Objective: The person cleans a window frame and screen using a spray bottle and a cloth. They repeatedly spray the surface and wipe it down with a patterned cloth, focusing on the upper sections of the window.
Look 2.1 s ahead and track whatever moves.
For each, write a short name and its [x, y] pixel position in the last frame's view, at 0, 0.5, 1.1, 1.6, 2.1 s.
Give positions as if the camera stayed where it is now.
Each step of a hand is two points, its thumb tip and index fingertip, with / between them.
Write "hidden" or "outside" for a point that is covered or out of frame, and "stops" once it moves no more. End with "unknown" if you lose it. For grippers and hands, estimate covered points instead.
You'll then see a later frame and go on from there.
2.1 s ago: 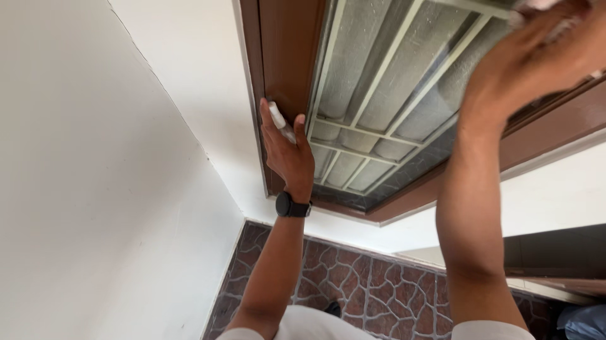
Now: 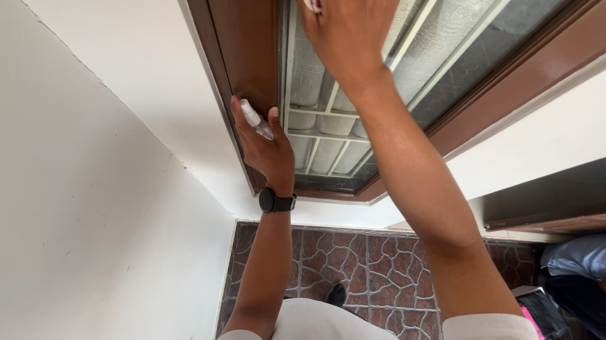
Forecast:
small clear spray bottle: [257, 121] [260, 116] [255, 114] [253, 117] [247, 147]
red and white patterned cloth: hidden outside [323, 16] stops
left hand: [274, 109]/[233, 100] [275, 106]/[235, 94] [273, 104]/[231, 92] [273, 108]/[227, 92] [267, 143]/[234, 114]

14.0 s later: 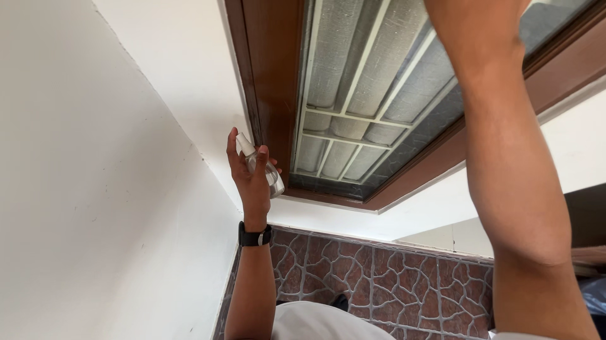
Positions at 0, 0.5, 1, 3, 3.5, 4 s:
red and white patterned cloth: hidden hidden [511, 26] [431, 28] [456, 26] [480, 24]

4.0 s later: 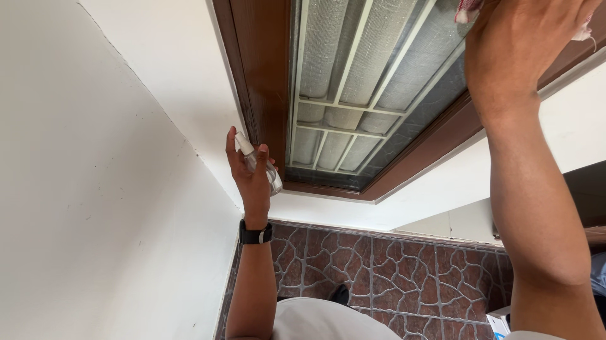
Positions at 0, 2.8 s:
red and white patterned cloth: [471, 11] [512, 11]

